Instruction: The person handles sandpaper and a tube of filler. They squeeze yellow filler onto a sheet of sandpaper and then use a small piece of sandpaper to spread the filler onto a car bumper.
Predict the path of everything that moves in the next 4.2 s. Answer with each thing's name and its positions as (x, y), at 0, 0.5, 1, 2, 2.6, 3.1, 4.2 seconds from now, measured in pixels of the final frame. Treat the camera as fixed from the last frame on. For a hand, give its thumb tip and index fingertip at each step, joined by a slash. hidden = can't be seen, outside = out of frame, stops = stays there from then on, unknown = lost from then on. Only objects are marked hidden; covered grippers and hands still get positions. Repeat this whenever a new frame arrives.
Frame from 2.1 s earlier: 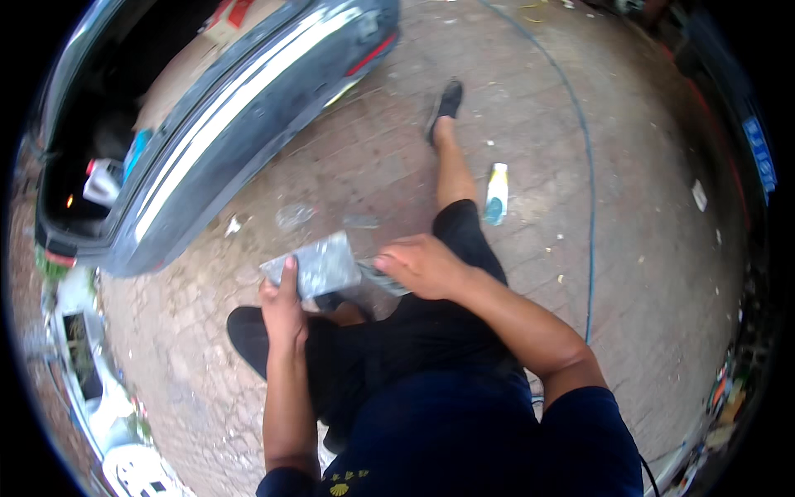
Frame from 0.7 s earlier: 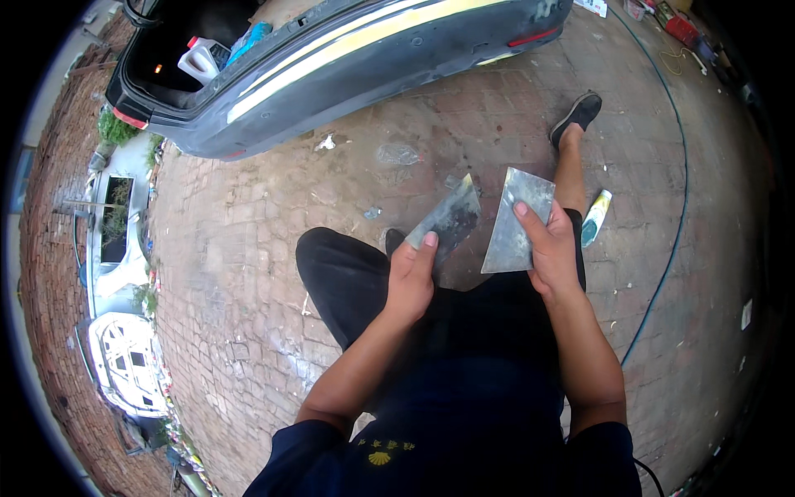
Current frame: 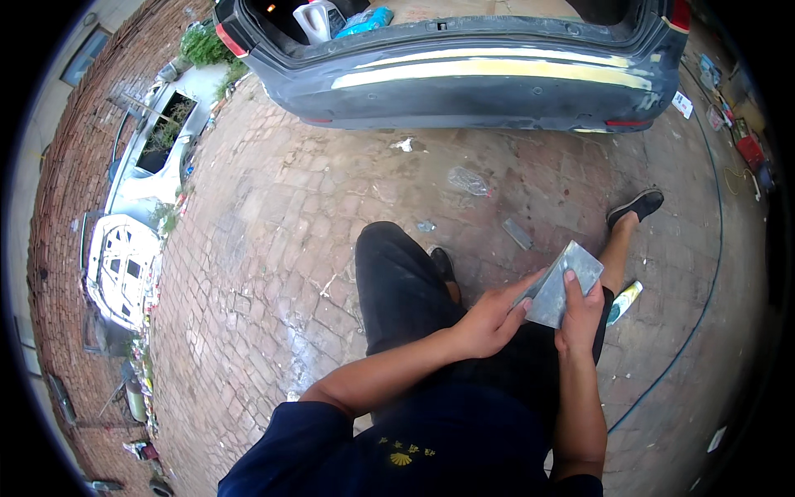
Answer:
smaller metal scraper with yellow-stained corner: (528, 292) (515, 294) (536, 305) (504, 298) hidden hidden (487, 314)
larger metal scraper: (563, 286) (540, 298) (547, 336) (526, 310) (516, 315) (527, 318) (520, 311)
left hand: (528, 301)/(542, 271) (518, 304)/(531, 279) (533, 313)/(546, 297) (513, 313)/(529, 285) (510, 326)/(524, 316) (515, 333)/(531, 310) (497, 331)/(515, 299)
right hand: (569, 272)/(571, 262) (541, 287)/(543, 278) (552, 324)/(541, 305) (532, 296)/(533, 286) (514, 309)/(515, 301) (526, 305)/(526, 299) (528, 297)/(528, 289)

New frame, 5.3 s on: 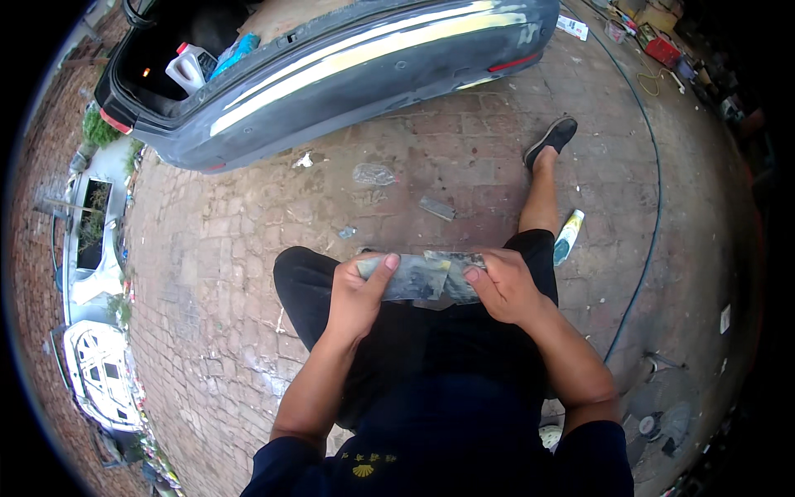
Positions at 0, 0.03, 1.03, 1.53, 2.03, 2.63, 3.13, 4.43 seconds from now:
smaller metal scraper with yellow-stained corner: (404, 277) (391, 262) (450, 289) (437, 239) (455, 254) (517, 236) (494, 274) (432, 319)
larger metal scraper: (455, 277) (453, 281) (478, 255) (472, 232) (473, 252) (424, 252) (427, 276) hidden
left hand: (384, 254)/(393, 258) (371, 245)/(383, 250) (431, 251)/(432, 262) (493, 312)/(500, 254) (454, 265)/(460, 252) (409, 242)/(423, 235) (423, 249)/(433, 252) (370, 303)/(432, 257)
right hand: (473, 262)/(483, 273) (467, 270)/(481, 276) (469, 255)/(464, 239) (474, 242)/(466, 228) (473, 247)/(474, 236) (532, 225)/(528, 226) (489, 268)/(507, 209) (424, 313)/(415, 302)

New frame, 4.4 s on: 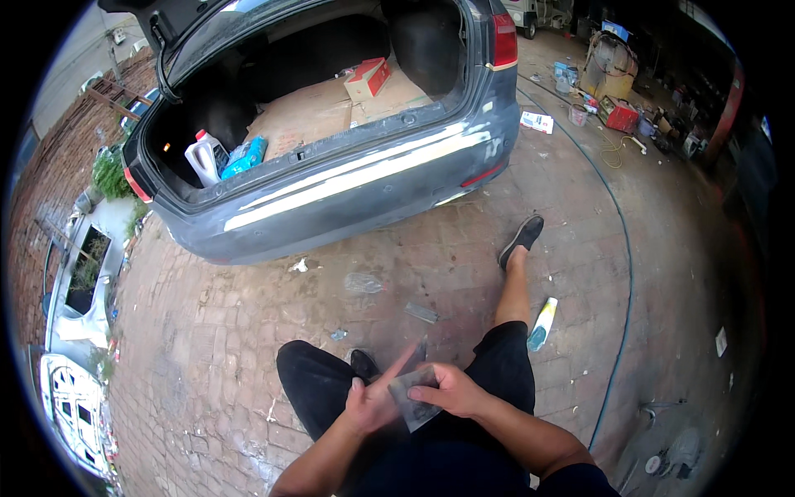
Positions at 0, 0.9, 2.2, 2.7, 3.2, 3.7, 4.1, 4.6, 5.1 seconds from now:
smaller metal scraper with yellow-stained corner: (417, 398) (431, 367) (468, 322) (449, 366) (443, 335) (472, 264) (428, 272) (439, 283) (418, 290)
larger metal scraper: hidden hidden (439, 324) (421, 375) (428, 315) (457, 234) (424, 260) (432, 270) (412, 275)
left hand: (367, 379)/(416, 348) (429, 383)/(423, 349) (404, 338)/(426, 321) (409, 356)/(412, 364) (434, 357)/(418, 314) (449, 272)/(449, 255) (418, 270)/(417, 269) (429, 279)/(427, 281) (409, 287)/(407, 286)
right hand: (410, 392)/(403, 384) (425, 367)/(428, 362) (466, 316)/(464, 306) (442, 356)/(441, 346) (445, 340)/(439, 333) (483, 279)/(482, 282) (551, 312)/(557, 315) (550, 320)/(556, 322) (541, 337)/(548, 338)

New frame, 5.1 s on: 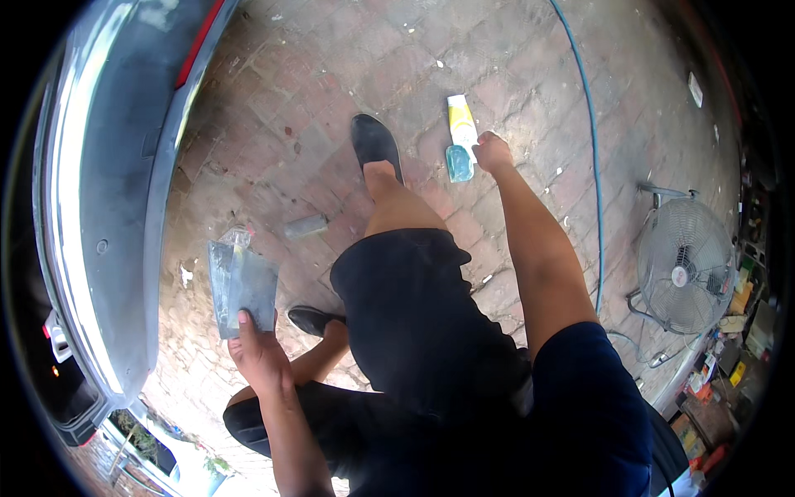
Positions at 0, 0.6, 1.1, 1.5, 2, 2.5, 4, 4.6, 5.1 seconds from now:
smaller metal scraper with yellow-stained corner: (251, 292) (269, 265) (301, 413) (278, 451) (272, 423) (255, 423) (280, 422) (304, 423) (339, 441)
larger metal scraper: (226, 286) (246, 263) (245, 403) (243, 448) (239, 421) (210, 420) (239, 419) (248, 413) (287, 426)
white and yellow putty tube: (462, 124) (476, 89) (311, 407) (271, 472) (269, 452) (254, 467) (308, 391) outside outside
white tube cap: hidden (473, 79) (497, 382) (340, 427) (326, 435) (333, 412) hidden hidden hidden
left hand: (236, 315)/(238, 298) (255, 292)/(257, 277) (290, 457)/(285, 375) (283, 468)/(267, 447) (275, 444)/(265, 421) (256, 451)/(238, 418) (260, 438)/(242, 418) (296, 432)/(265, 411) (327, 442)/(298, 424)
right hand: (472, 146)/(481, 141) (465, 94)/(477, 86) (363, 396)/(352, 341) (348, 434)/(349, 421) (330, 444)/(304, 421) (351, 423)/(311, 399) (347, 373)/(322, 335) outside/(257, 485) (211, 487)/(234, 469)

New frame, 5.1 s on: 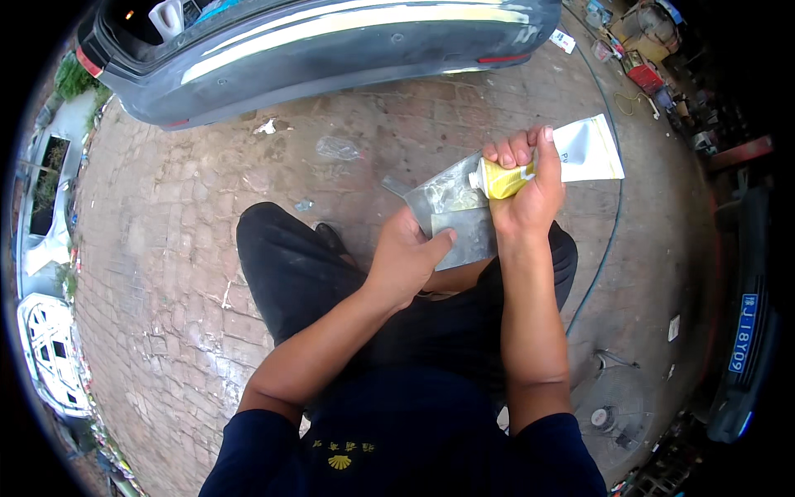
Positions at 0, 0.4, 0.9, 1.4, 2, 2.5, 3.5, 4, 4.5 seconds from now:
smaller metal scraper with yellow-stained corner: (465, 237) (467, 241) (462, 240) (407, 178) (342, 151) (360, 160) (294, 133) (270, 120) (232, 84)
larger metal scraper: (447, 198) (450, 200) (443, 199) (395, 126) (335, 112) (368, 146) (291, 102) (247, 92) (206, 99)
white and yellow putty tube: (550, 162) (551, 162) (551, 159) (631, 193) (521, 312) (522, 309) (527, 299) (527, 299) hidden
left hand: (454, 233)/(455, 203) (461, 236)/(464, 208) (454, 236)/(456, 208) (378, 173)/(378, 146) (328, 145)/(313, 125) (341, 153)/(351, 143) (275, 133)/(284, 114) (242, 128)/(252, 110) (186, 112)/(209, 104)
right hand: (548, 130)/(534, 143) (552, 123)/(529, 151) (545, 117)/(526, 150) (635, 176)/(631, 169) (500, 308)/(504, 320) (446, 348)/(445, 357) (461, 278)/(460, 283) (285, 115)/(291, 118) (245, 84)/(234, 76)

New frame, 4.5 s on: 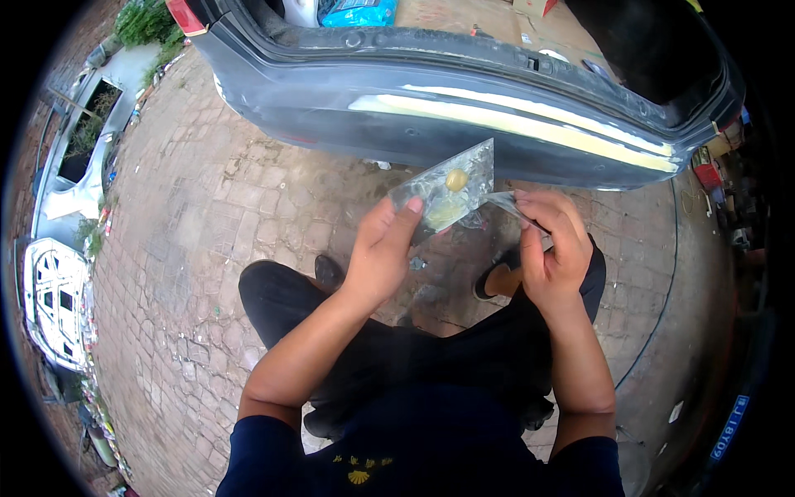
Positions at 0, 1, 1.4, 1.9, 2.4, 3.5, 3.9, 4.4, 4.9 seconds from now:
smaller metal scraper with yellow-stained corner: (512, 207) (464, 203) (422, 257) (410, 288) (445, 178) (501, 148) (510, 132) (525, 135) (542, 142)
larger metal scraper: (446, 190) (383, 149) (363, 144) (383, 148) (401, 170) (387, 160) (399, 161) (413, 165) (428, 172)
left hand: (418, 199)/(437, 190) (354, 171)/(373, 153) (331, 168)/(357, 146) (332, 174)/(359, 149) (373, 183)/(394, 177) (351, 171)/(369, 160) (365, 169)/(382, 163) (378, 172)/(395, 165) (394, 178)/(409, 169)
right hand: (529, 218)/(526, 206) (482, 195)/(480, 185) (430, 243)/(427, 237) (420, 270)/(411, 270) (450, 207)/(430, 186) (492, 161)/(483, 140) (502, 146)/(493, 125) (516, 150)/(509, 128) (534, 160)/(527, 138)

